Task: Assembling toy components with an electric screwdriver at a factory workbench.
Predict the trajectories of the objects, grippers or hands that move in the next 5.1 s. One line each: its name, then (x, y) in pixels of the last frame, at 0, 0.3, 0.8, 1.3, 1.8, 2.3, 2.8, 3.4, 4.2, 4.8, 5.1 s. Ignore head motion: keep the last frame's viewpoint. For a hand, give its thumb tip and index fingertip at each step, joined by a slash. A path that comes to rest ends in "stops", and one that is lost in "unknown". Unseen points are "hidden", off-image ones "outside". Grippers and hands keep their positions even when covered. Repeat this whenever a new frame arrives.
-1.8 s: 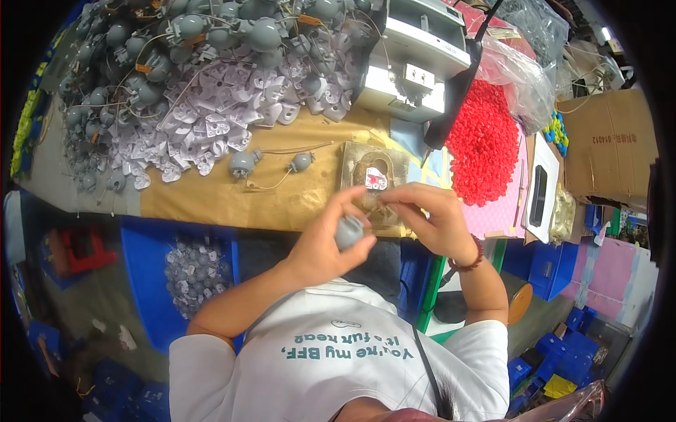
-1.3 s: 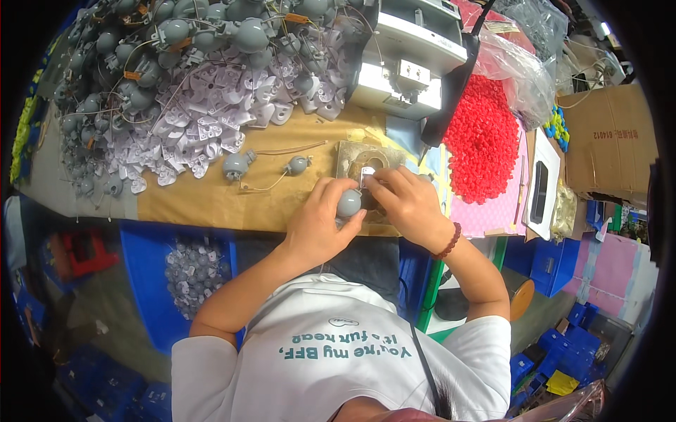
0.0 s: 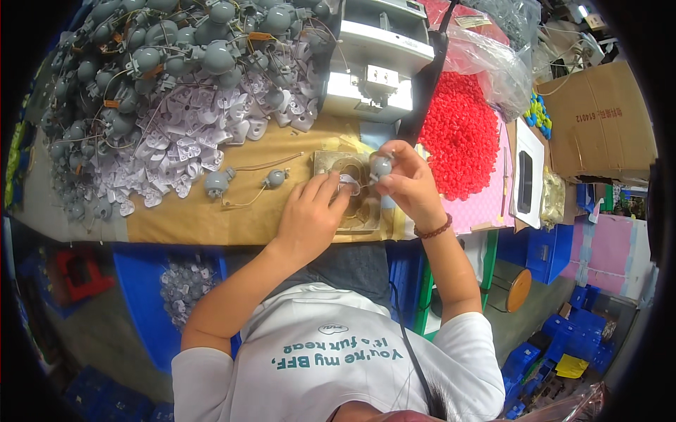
black electric screwdriver: (425, 90) (425, 90) (425, 90) (510, 103) (426, 32) (455, 117) (456, 164) (473, 115) (425, 90) stops
gray wired toy ball pair: (378, 167) (354, 175) (355, 174) (352, 175) (353, 176) (353, 178) (353, 177) (351, 174) (355, 182) (268, 260) hidden
left hand: (330, 211)/(346, 187) (330, 212)/(344, 193) (347, 194)/(351, 171) (344, 195)/(348, 173) (345, 193)/(348, 172) (347, 193)/(347, 176) (345, 194)/(348, 174) (346, 192)/(345, 170) (346, 198)/(349, 178) (253, 276)/(260, 257) (255, 221)/(258, 206)
right hand: (380, 180)/(380, 153) (356, 189)/(357, 164) (397, 137)/(412, 112) (464, 75)/(495, 54) (380, 41)/(397, 40) (374, 144)/(389, 123) (367, 174)/(379, 163) (423, 114)/(434, 105) (370, 139)/(363, 144) (428, 151)/(425, 143) (441, 156)/(436, 151)

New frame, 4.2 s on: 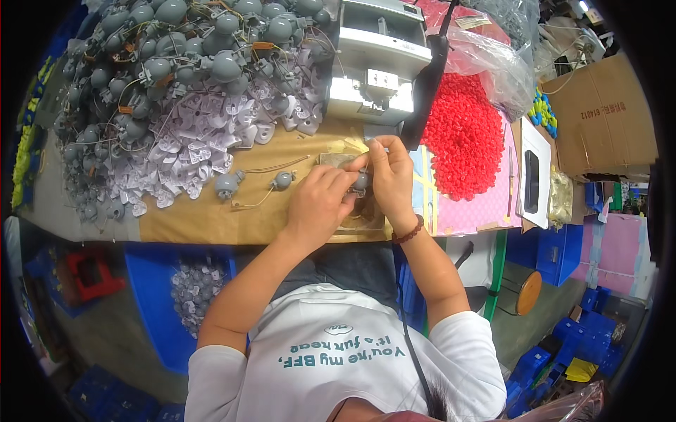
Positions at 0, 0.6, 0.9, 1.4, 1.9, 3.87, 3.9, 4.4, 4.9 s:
gray wired toy ball pair: (359, 183) (276, 259) hidden hidden hidden hidden hidden hidden hidden
gray wired toy ball pair: (226, 185) (226, 185) (226, 185) (226, 185) (226, 185) (334, 200) (334, 199) (333, 192) (343, 193)
white plastic toy plate: hidden hidden hidden (307, 107) (354, 190) (352, 182) (352, 182) (351, 179) (354, 185)
left hand: (351, 199)/(354, 179) (261, 275)/(268, 255) (264, 221)/(266, 207) (313, 126)/(314, 113) (351, 199)/(352, 180) (343, 211)/(338, 185) (342, 210)/(339, 184) (337, 207)/(352, 185) (330, 210)/(354, 189)
right hand: (373, 141)/(366, 146) (431, 152)/(428, 144) (445, 157)/(440, 152) (452, 146)/(450, 141) (369, 191)/(372, 184) (370, 206)/(352, 190) (370, 206)/(352, 191) (372, 211)/(356, 195) (400, 205)/(400, 184)

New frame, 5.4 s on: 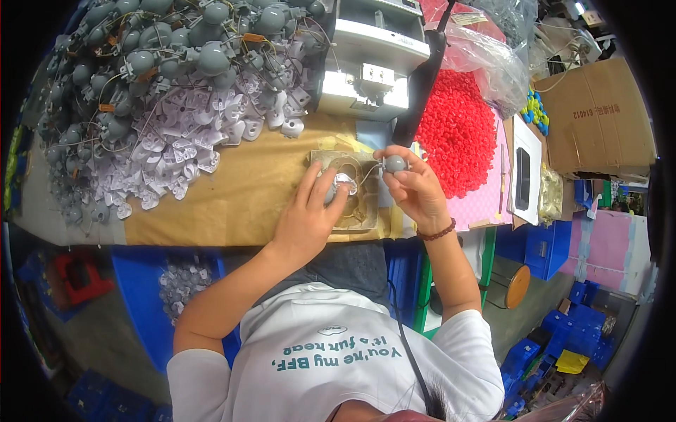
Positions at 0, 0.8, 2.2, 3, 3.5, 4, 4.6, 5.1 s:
black electric screwdriver: (418, 90) (418, 90) (449, 90) (448, 153) (443, 165) (436, 96) (425, 87) (425, 87)
gray wired toy ball pair: (331, 191) (348, 173) (350, 179) stops
left hand: (325, 209)/(343, 188) (337, 197)/(347, 171) (342, 194)/(347, 169) (340, 191)/(347, 169) (340, 191)/(346, 169) stops
right hand: (398, 167)/(386, 155) (342, 185)/(358, 158) (373, 120)/(382, 96) (362, 172)/(371, 145) (355, 180)/(357, 154) (433, 105)/(438, 98) (353, 148)/(349, 149) (356, 158)/(353, 154)

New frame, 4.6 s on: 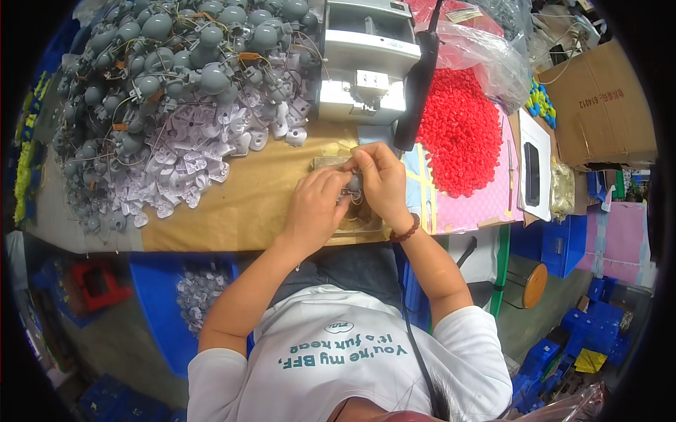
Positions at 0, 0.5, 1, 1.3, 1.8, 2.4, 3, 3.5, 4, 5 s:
gray wired toy ball pair: (353, 185) (354, 184) (353, 183) (340, 197) hidden hidden hidden hidden hidden hidden
gray wired toy ball pair: hidden hidden hidden hidden hidden hidden hidden hidden (262, 106) (327, 213)
white plastic toy plate: hidden hidden hidden hidden hidden hidden (322, 197) (346, 188) stops
left hand: (347, 199)/(348, 179) (346, 200)/(347, 178) (347, 200)/(348, 178) (331, 216)/(332, 192) (250, 227)/(255, 210) (288, 186)/(293, 174) (320, 210)/(321, 197) (291, 163)/(292, 128) (260, 132)/(280, 65) (338, 221)/(328, 198)
right hand: (355, 153)/(351, 154) (358, 162)/(356, 159) (364, 145)/(360, 148) (380, 155)/(372, 146) (427, 157)/(428, 153) (410, 173)/(408, 165) (384, 189)/(390, 182) (350, 201)/(351, 194) (369, 182)/(386, 151) (364, 203)/(348, 189)

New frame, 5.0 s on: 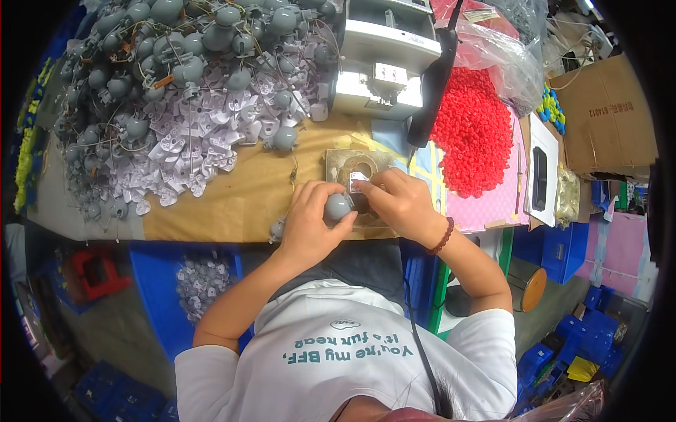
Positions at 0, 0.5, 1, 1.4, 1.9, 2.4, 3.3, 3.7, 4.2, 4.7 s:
black electric screwdriver: (433, 87) (433, 87) (433, 87) (433, 87) (433, 87) (433, 87) (516, 64) (459, 75) (438, 91) (438, 91)
gray wired toy ball pair: (337, 207) (343, 201) (416, 170) (406, 154) (391, 157) (364, 170) (363, 177) stops
thin flat metal tool: (517, 190) (517, 190) (517, 190) (517, 190) hidden hidden hidden hidden hidden (513, 149)
left hand: (348, 216)/(339, 192) (341, 211)/(347, 186) (348, 207)/(357, 186) (346, 208)/(357, 187) (347, 208)/(357, 189) (348, 209)/(356, 190) (356, 193)/(361, 170) (353, 192)/(357, 169) stops
right hand: (375, 199)/(360, 184) (375, 206)/(362, 189) (412, 183)/(410, 163) (396, 160)/(394, 146) (396, 161)/(385, 151) (361, 181)/(375, 166) (446, 50)/(498, 18) (416, 92)/(443, 71) (514, 169)/(523, 158) (497, 196)/(493, 183)

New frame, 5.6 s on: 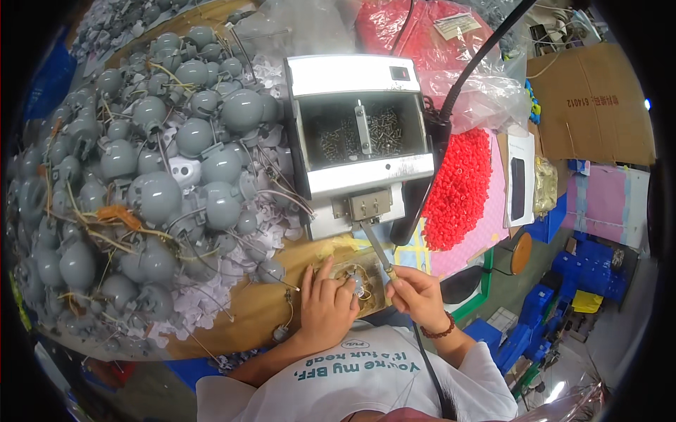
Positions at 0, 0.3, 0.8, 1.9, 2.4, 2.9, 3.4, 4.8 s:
thin flat metal tool: (378, 250) (379, 256) (389, 264) hidden hidden hidden hidden hidden
left hand: (351, 298)/(351, 283) (351, 299)/(353, 284) (354, 296)/(354, 289) (354, 305)/(350, 295) (339, 317)/(337, 312) (352, 307)/(350, 304) (355, 305)/(353, 303) (341, 315)/(341, 308)
right hand: (395, 284)/(384, 270) (395, 288)/(385, 273) (403, 290)/(392, 279) (384, 267)/(377, 254) (386, 264)/(381, 254) (387, 263)/(378, 263) (391, 261)/(385, 255) (392, 255)/(383, 254)

